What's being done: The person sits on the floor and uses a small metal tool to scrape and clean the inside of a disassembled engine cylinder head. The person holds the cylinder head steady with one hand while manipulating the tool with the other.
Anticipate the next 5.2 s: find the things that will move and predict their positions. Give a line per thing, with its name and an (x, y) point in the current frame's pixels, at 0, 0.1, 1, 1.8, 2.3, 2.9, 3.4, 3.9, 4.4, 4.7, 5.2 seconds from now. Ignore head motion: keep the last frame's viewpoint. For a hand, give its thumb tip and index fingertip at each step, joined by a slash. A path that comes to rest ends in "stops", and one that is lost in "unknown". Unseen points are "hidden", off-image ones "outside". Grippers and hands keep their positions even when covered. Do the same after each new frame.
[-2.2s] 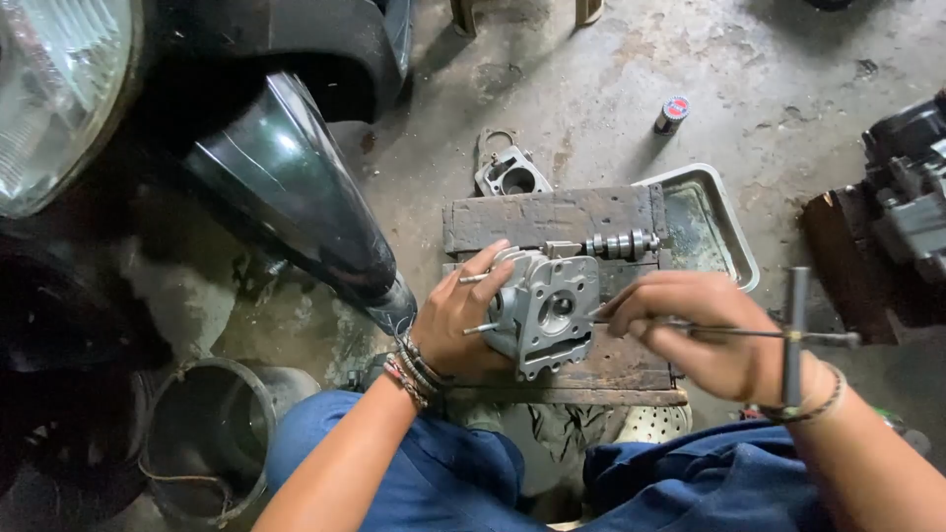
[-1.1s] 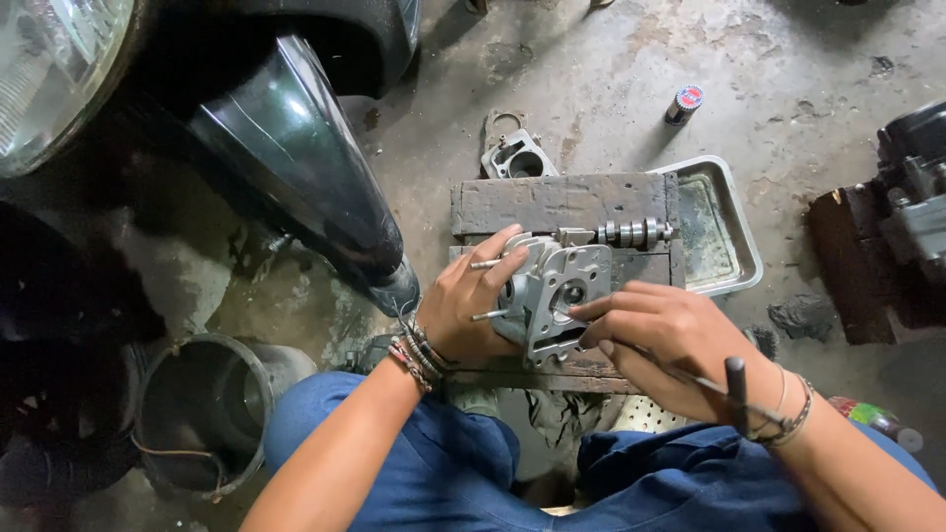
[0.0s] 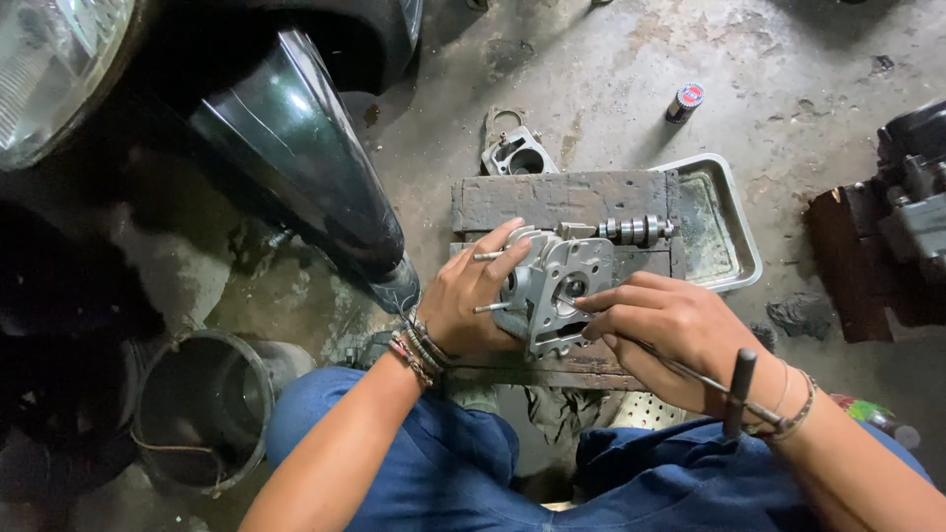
silver engine cylinder head: (553, 291) (554, 292) (570, 301) (591, 298) (598, 289) (596, 275) (594, 278) stops
thin metal T-handle tool: (677, 365) (678, 360) (750, 350) (676, 271) (671, 246) (814, 286) (699, 320) (697, 338) (689, 350) (683, 354) (779, 289)
left hand: (541, 338)/(524, 243) (541, 336)/(524, 243) (553, 336)/(532, 271) (574, 339)/(529, 245) (568, 343)/(536, 240) (565, 333)/(536, 229) (570, 340)/(542, 235) (584, 344)/(551, 240) (581, 340)/(552, 238) stops
right hand: (619, 335)/(590, 338) (622, 333)/(592, 338) (662, 334)/(637, 346) (669, 273)/(650, 276) (663, 246)/(690, 295) (780, 226)/(703, 238) (627, 303)/(637, 303) (638, 310)/(623, 304) (637, 315)/(630, 310) (641, 315)/(630, 310) (712, 265)/(670, 245)

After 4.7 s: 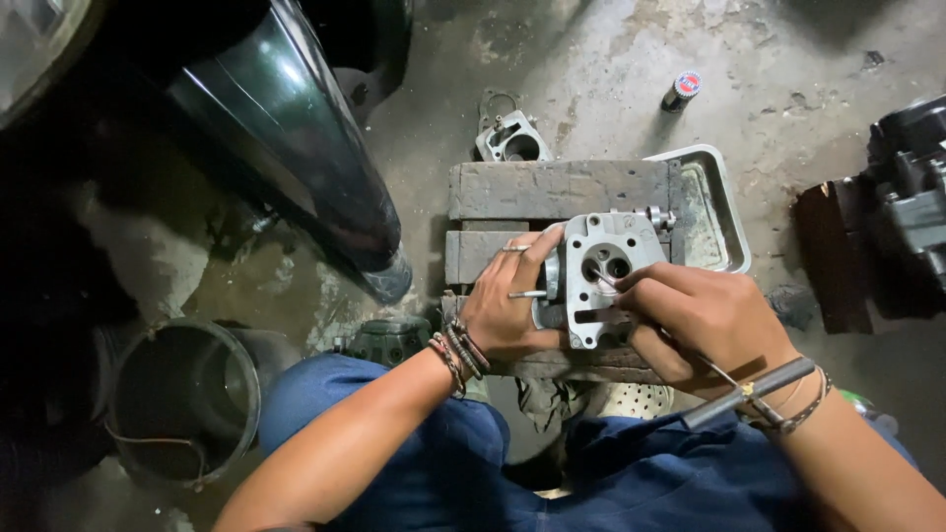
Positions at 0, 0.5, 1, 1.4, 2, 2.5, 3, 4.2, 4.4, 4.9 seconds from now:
silver engine cylinder head: (602, 276) (603, 277) (602, 264) (602, 263) (581, 267) stops
thin metal T-handle tool: (692, 352) (795, 289) (735, 265) (725, 276) (767, 314) (732, 334) (708, 346) (716, 341) (717, 343) (709, 345)
left hand: (583, 338)/(556, 230) (578, 335)/(553, 230) (578, 326)/(547, 222) (581, 325)/(548, 220) (563, 330)/(538, 240) (564, 320)/(541, 256) (563, 333)/(547, 252) stops
right hand: (650, 311)/(638, 305) (727, 262)/(684, 241) (682, 233)/(661, 221) (667, 245)/(646, 232) (692, 295)/(667, 313) (665, 309)/(638, 314) (647, 316)/(632, 324) (644, 317)/(635, 332) stops

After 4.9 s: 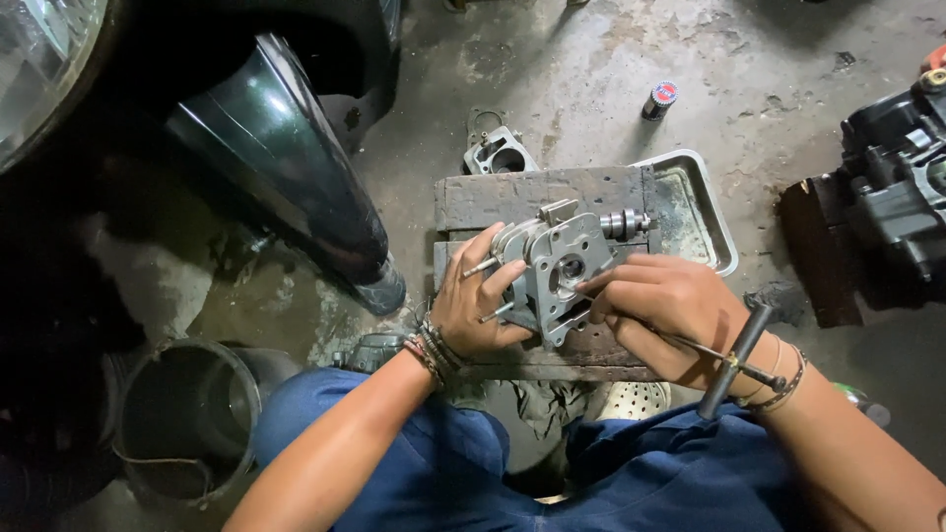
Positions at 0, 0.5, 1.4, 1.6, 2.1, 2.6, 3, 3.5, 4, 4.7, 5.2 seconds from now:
thin metal T-handle tool: (673, 335) (663, 343) (659, 336) (661, 335) (664, 338) (664, 332) (664, 333) (687, 314) (669, 330) (663, 328) (660, 329)
right hand: (608, 314)/(603, 329) (603, 319)/(602, 329) (605, 306)/(603, 322) (609, 308)/(604, 325) (609, 309)/(609, 324) (611, 304)/(612, 324) (609, 311)/(611, 325) (616, 294)/(612, 315) (601, 304)/(601, 321) stops

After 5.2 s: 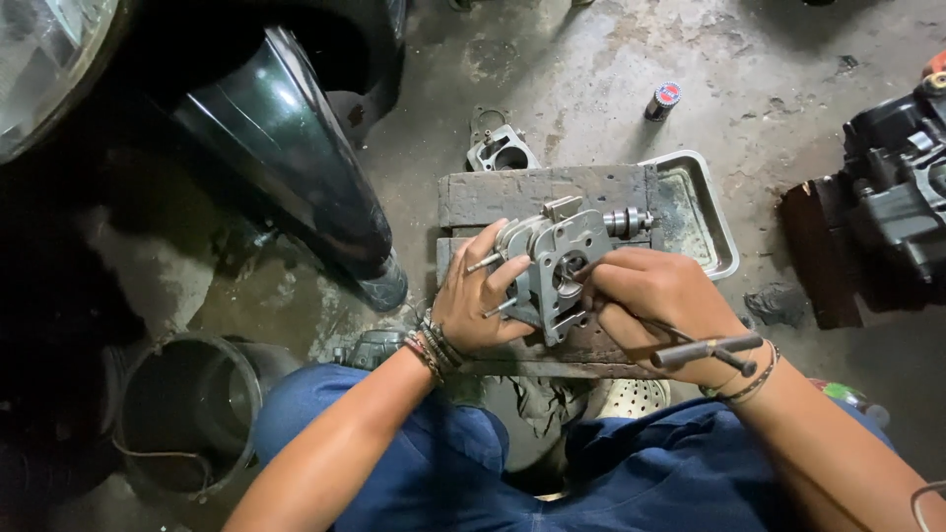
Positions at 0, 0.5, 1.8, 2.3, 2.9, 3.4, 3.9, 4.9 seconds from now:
thin metal T-handle tool: (662, 325) (665, 329) (677, 326) (680, 315) (669, 319) (680, 309) (667, 319) (676, 313)
left hand: (543, 329)/(527, 256) (543, 331)/(529, 261) (539, 347)/(542, 284) (541, 336)/(535, 272) (538, 329)/(526, 269) (541, 319)/(528, 261) (543, 320)/(531, 240) (550, 316)/(533, 229)
right hand: (606, 300)/(607, 313) (602, 306)/(599, 324) (610, 308)/(604, 326) (616, 293)/(622, 313) (598, 298)/(600, 319) (615, 289)/(611, 311) (605, 289)/(603, 306) (620, 287)/(614, 303)

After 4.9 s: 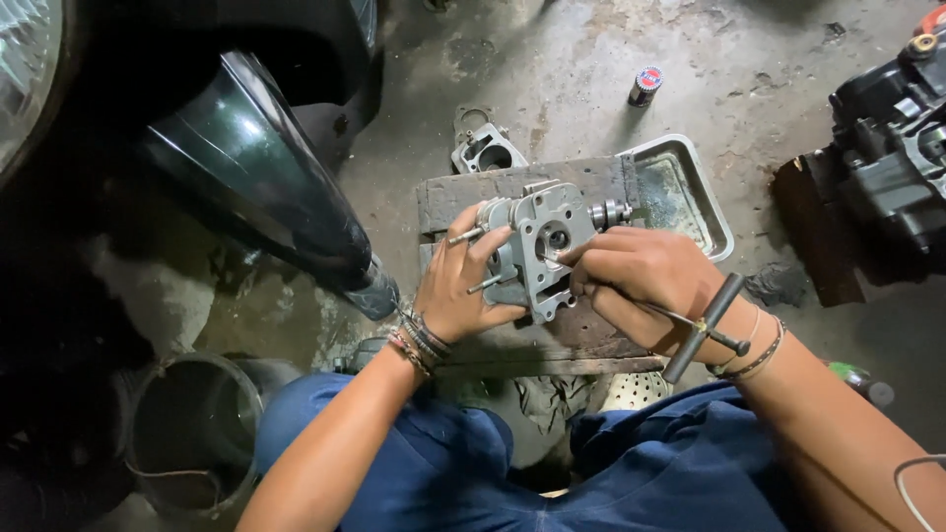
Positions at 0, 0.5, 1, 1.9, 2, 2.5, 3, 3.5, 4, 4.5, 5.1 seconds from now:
thin metal T-handle tool: (646, 304) (629, 299) (641, 308) (632, 318) (629, 314) (623, 314) (606, 316) (610, 313) (609, 309) (607, 310) (601, 316)
left hand: (531, 314)/(507, 229) (524, 309)/(494, 221) (529, 315)/(505, 223) (525, 322)/(504, 229) (526, 323)/(505, 230) (514, 325)/(495, 230) (509, 326)/(487, 229) stops
right hand: (589, 282)/(585, 298) (580, 274)/(574, 280) (585, 284)/(574, 293) (588, 291)/(582, 299) (589, 289)/(584, 296) (579, 289)/(575, 295) (558, 293)/(556, 295) (568, 288)/(555, 293) (565, 285)/(553, 293) (562, 289)/(554, 293) (554, 292)/(545, 293)

